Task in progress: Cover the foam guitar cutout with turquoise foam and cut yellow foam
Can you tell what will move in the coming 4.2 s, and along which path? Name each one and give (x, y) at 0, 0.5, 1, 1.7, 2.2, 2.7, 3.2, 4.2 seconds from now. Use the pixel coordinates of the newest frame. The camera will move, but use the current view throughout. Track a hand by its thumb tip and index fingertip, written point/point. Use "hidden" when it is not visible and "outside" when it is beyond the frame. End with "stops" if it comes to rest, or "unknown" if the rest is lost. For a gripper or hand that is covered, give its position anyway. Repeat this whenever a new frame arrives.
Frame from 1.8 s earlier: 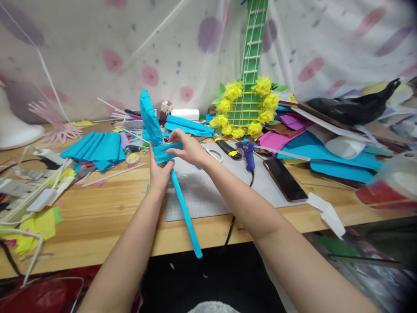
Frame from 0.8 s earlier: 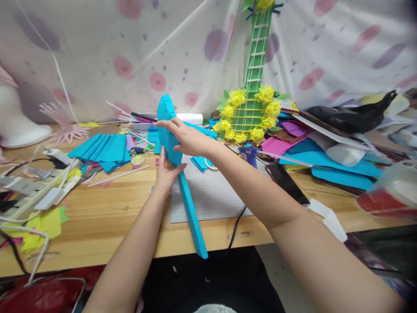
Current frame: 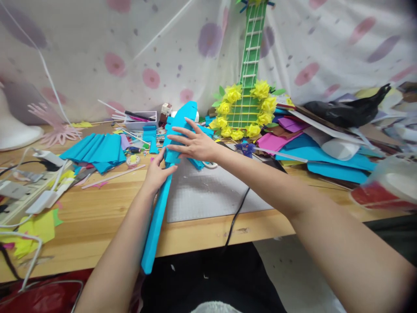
folded turquoise foam strip: (172, 156) (168, 155) (155, 150) (158, 155) (157, 156) (163, 157) stops
left hand: (178, 166)/(168, 145) (174, 161)/(168, 142) (165, 158)/(163, 147) (152, 151)/(160, 147) (145, 149)/(162, 154) (158, 156)/(164, 151) (156, 156)/(163, 155) (156, 157)/(158, 153)
right hand: (179, 158)/(169, 152) (173, 149)/(162, 151) (171, 144)/(169, 119) (164, 154)/(167, 144) (166, 155)/(170, 145) (170, 156)/(174, 147) (166, 157)/(173, 147) (168, 155)/(172, 151)

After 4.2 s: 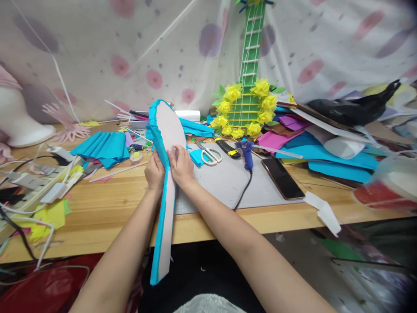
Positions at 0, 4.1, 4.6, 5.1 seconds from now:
turquoise-covered foam guitar cutout: (169, 163) (160, 178) stops
folded turquoise foam strip: (162, 156) (115, 162) stops
blue hot glue gun: (246, 151) (159, 152) (157, 151) (156, 149)
left hand: (157, 153)/(159, 150) (119, 165)/(109, 166) stops
right hand: (167, 151)/(172, 148) (161, 161)/(176, 161) (159, 159)/(175, 160) (157, 157)/(173, 158)

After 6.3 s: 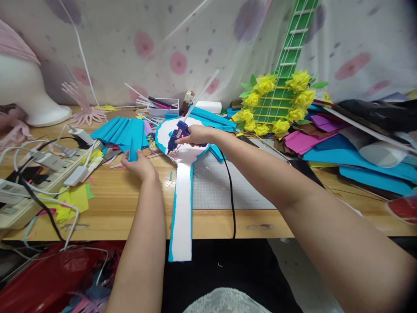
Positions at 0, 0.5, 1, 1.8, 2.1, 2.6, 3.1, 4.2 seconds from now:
folded turquoise foam strip: (134, 150) (134, 149) (133, 149) (144, 146) (144, 144) (157, 143) (163, 143) (168, 159)
blue hot glue gun: (179, 136) (188, 139) (191, 142) (274, 139) (278, 141) (280, 147) stops
right hand: (175, 143)/(190, 146) (184, 148)/(199, 149) (187, 152)/(202, 151) (262, 140)/(264, 143) (267, 142)/(272, 144) (264, 156)/(273, 159) (169, 146)/(171, 146) (176, 162)/(180, 163)

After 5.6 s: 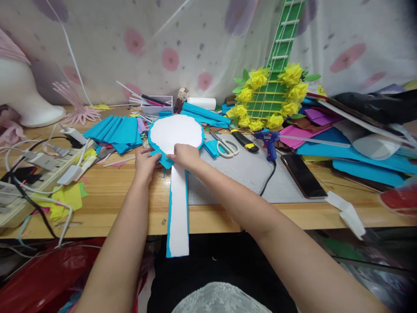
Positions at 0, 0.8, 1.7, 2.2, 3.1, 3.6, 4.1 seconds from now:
left hand: (161, 153)/(151, 149) (160, 149)/(146, 147) (157, 148)/(147, 146) (158, 146)/(149, 146) (156, 146)/(149, 147) (169, 158)/(151, 148) unknown
right hand: (166, 155)/(174, 153) (168, 155)/(172, 144) (166, 151)/(173, 144) (168, 153)/(173, 145) (177, 147)/(181, 143) (182, 158)/(188, 150) (184, 157)/(189, 151)

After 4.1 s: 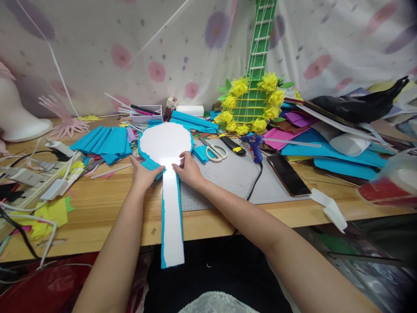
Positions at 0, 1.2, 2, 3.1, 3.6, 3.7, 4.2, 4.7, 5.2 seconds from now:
turquoise-covered foam guitar cutout: (169, 170) (170, 167) (167, 169) (176, 171) (175, 180) (175, 180) (170, 180) stops
folded turquoise foam strip: hidden (152, 165) (152, 166) (174, 163) (186, 162) (184, 162) (181, 167) (180, 163) (180, 161)
right hand: (173, 165)/(179, 158) (201, 155)/(205, 153) (172, 171)/(182, 152) (173, 166)/(175, 173) (189, 163)/(188, 160) (187, 165)/(185, 160) (185, 166)/(185, 160) (180, 164)/(181, 156) (177, 163)/(178, 155)

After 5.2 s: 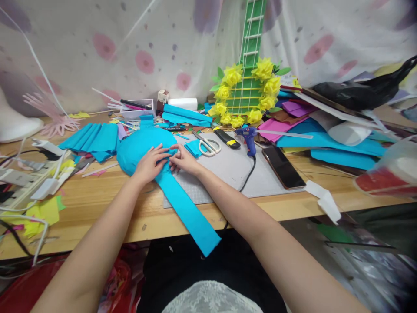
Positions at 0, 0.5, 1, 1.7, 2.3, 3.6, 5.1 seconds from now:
turquoise-covered foam guitar cutout: (162, 176) (163, 177) (163, 177) (163, 176) (161, 176) (155, 174) (153, 175)
folded turquoise foam strip: (171, 157) (169, 158) (170, 159) (171, 157) (169, 158) (163, 157) (159, 158)
left hand: (167, 160)/(173, 156) (175, 169)/(171, 162) (172, 167)/(174, 155) (172, 168)/(173, 159) (168, 168)/(172, 155) (162, 167)/(165, 152) (153, 183)/(155, 160)
right hand: (169, 159)/(169, 151) (172, 162)/(168, 151) (183, 159)/(178, 151) (182, 161)/(174, 149) (180, 163)/(168, 146) (160, 164)/(165, 143) unknown

